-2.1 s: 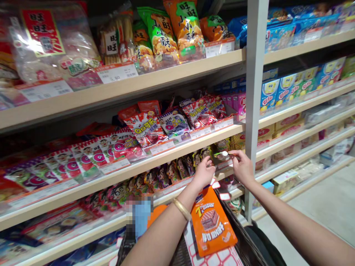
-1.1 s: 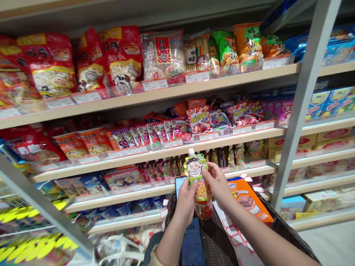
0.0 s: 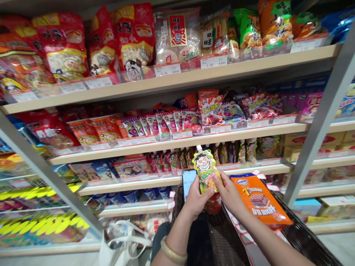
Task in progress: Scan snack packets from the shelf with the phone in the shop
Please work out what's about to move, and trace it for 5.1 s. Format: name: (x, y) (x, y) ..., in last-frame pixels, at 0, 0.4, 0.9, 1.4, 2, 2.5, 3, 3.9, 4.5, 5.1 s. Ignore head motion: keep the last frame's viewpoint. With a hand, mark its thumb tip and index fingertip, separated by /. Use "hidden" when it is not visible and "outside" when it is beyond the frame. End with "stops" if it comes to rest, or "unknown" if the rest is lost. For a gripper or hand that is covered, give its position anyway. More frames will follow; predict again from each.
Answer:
green spouted jelly pouch with cartoon face: (205, 169) (208, 170) (207, 170) (218, 167) (200, 166) (196, 168) (195, 168) (196, 168) (216, 176) (231, 182)
left hand: (217, 188)/(210, 171) (218, 193)/(210, 172) (218, 193)/(210, 172) (213, 182)/(204, 168) (202, 179)/(207, 173) (191, 175)/(203, 173) (190, 175)/(203, 173) (190, 175)/(202, 172) (219, 185)/(206, 165) (232, 185)/(228, 179)
right hand: (213, 175)/(209, 173) (214, 178)/(209, 174) (214, 178)/(209, 175) (217, 176)/(220, 174) (207, 192)/(202, 179) (205, 196)/(199, 185) (205, 197)/(199, 185) (206, 196)/(202, 182) (215, 178)/(213, 168) (245, 186)/(239, 176)

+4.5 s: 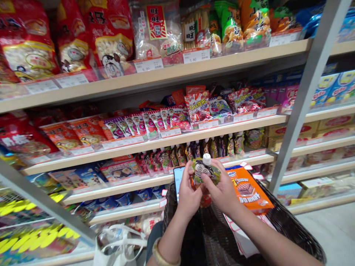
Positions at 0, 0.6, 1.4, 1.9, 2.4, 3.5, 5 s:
green spouted jelly pouch with cartoon face: (205, 172) (218, 177) (246, 160) (256, 145) (248, 145) hidden hidden
left hand: (208, 180)/(195, 162) (219, 180)/(216, 174) (255, 162)/(249, 162) (259, 148)/(259, 146) (248, 149)/(249, 147) (254, 141)/(251, 135) (201, 171)/(199, 166)
right hand: (203, 175)/(201, 164) (230, 180)/(224, 170) (260, 158)/(261, 146) (256, 142)/(255, 142) (241, 137)/(242, 135) unknown

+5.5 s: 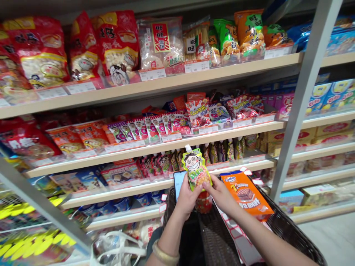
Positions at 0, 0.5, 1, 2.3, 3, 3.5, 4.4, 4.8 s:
green spouted jelly pouch with cartoon face: (196, 169) (196, 169) (197, 168) (192, 170) (192, 172) (192, 171) (204, 171) (206, 174)
left hand: (204, 183)/(196, 170) (204, 183)/(196, 170) (204, 183)/(196, 170) (189, 177)/(196, 172) (183, 174)/(196, 173) (183, 175)/(195, 173) (206, 184)/(196, 167) (206, 186)/(197, 174)
right hand: (202, 183)/(199, 175) (203, 181)/(200, 174) (203, 181)/(201, 175) (198, 196)/(195, 181) (200, 198)/(194, 183) (201, 197)/(194, 182) (207, 182)/(204, 177) (213, 179)/(212, 173)

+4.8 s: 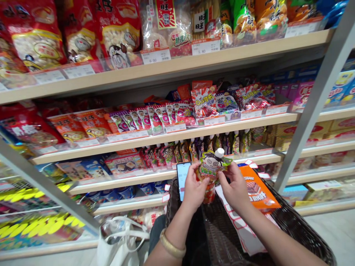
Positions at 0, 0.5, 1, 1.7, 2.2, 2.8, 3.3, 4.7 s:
green spouted jelly pouch with cartoon face: (211, 166) (210, 168) (208, 165) (256, 142) (255, 138) (251, 144) hidden hidden
left hand: (210, 178)/(201, 165) (211, 176)/(201, 167) (207, 173)/(198, 166) (250, 146)/(252, 148) (248, 143)/(249, 145) (250, 146)/(254, 149) (243, 146)/(249, 146) (101, 127)/(109, 117)
right hand: (218, 171)/(217, 164) (221, 174)/(226, 161) (217, 167)/(215, 164) (273, 136)/(261, 135) (264, 135)/(257, 135) (254, 146)/(254, 146) (252, 145)/(249, 142) (107, 141)/(111, 138)

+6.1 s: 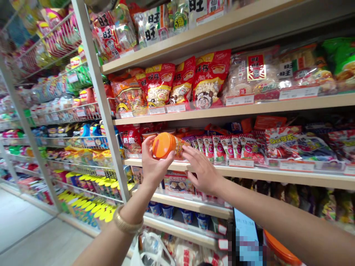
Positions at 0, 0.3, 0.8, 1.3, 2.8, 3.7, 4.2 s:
orange cup of small round biscuits: (169, 147) (219, 215) outside hidden hidden hidden hidden
left hand: (174, 150)/(158, 138) (199, 203)/(183, 179) unknown
right hand: (189, 171)/(179, 154) (233, 250)/(234, 202) outside unknown

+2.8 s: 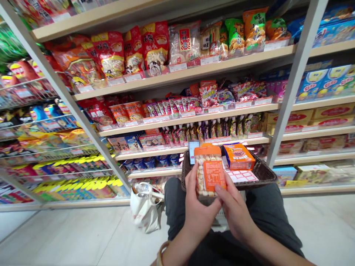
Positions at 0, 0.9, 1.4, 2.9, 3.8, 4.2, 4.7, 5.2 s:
orange cup of small round biscuits: (210, 173) (209, 172) (209, 172) (204, 169) (202, 176) (202, 174) (202, 175) (206, 179)
left hand: (219, 194)/(195, 164) (220, 193)/(196, 165) (218, 193)/(196, 165) (207, 186)/(190, 165) (191, 176)/(205, 174) (192, 178)/(207, 175) (191, 176)/(202, 174) (193, 177)/(206, 176)
right hand: (216, 184)/(215, 166) (214, 183)/(214, 166) (213, 183)/(213, 166) (215, 189)/(217, 167) (211, 193)/(209, 172) (213, 193)/(211, 182) (214, 195)/(210, 181) (213, 195)/(217, 169)

